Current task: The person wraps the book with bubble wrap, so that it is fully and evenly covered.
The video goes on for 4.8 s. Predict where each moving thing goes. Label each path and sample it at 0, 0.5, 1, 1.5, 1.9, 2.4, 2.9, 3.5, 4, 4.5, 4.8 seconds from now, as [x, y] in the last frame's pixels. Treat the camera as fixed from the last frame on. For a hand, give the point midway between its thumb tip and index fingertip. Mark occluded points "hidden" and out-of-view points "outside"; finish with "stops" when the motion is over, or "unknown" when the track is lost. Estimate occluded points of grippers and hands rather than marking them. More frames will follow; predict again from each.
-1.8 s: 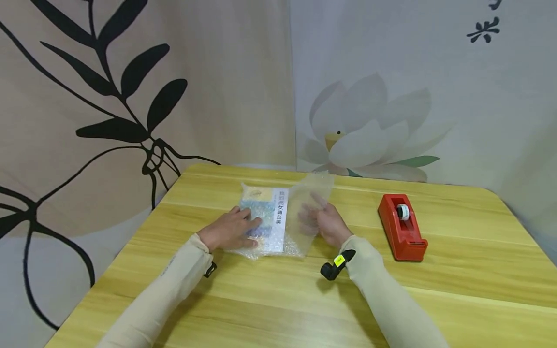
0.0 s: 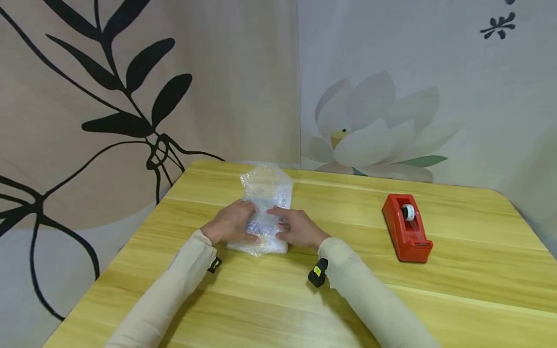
strip of clear tape: hidden hidden hidden hidden hidden hidden hidden hidden [418, 236] [417, 234] [417, 214]
right hand: [267, 224] [266, 225] [264, 226] [267, 223] [271, 217] [307, 214] [360, 218] [417, 227] [414, 239] [415, 237] [414, 215]

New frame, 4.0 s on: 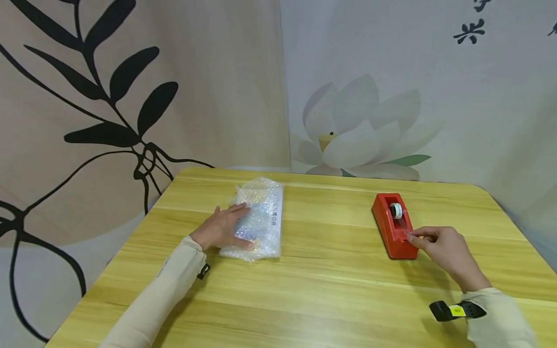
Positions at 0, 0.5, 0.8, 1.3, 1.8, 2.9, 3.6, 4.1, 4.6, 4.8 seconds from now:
strip of clear tape: [406, 233] [405, 232] [405, 212] [401, 199] [398, 195] [403, 182] [417, 220] [413, 245] stops
right hand: [402, 236] [404, 235] [402, 213] [396, 196] [394, 188] [399, 172] [416, 218] [409, 251] [407, 248] [410, 247]

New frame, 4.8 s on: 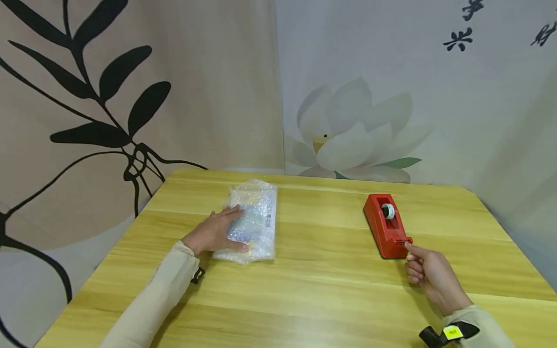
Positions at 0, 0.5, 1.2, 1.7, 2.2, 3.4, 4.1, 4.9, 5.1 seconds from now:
strip of clear tape: [405, 244] [394, 242] [338, 249] [303, 242] [277, 239] [241, 228] stops
right hand: [402, 247] [390, 247] [332, 251] [297, 247] [274, 243] [239, 235] [240, 237] [246, 231] [244, 233]

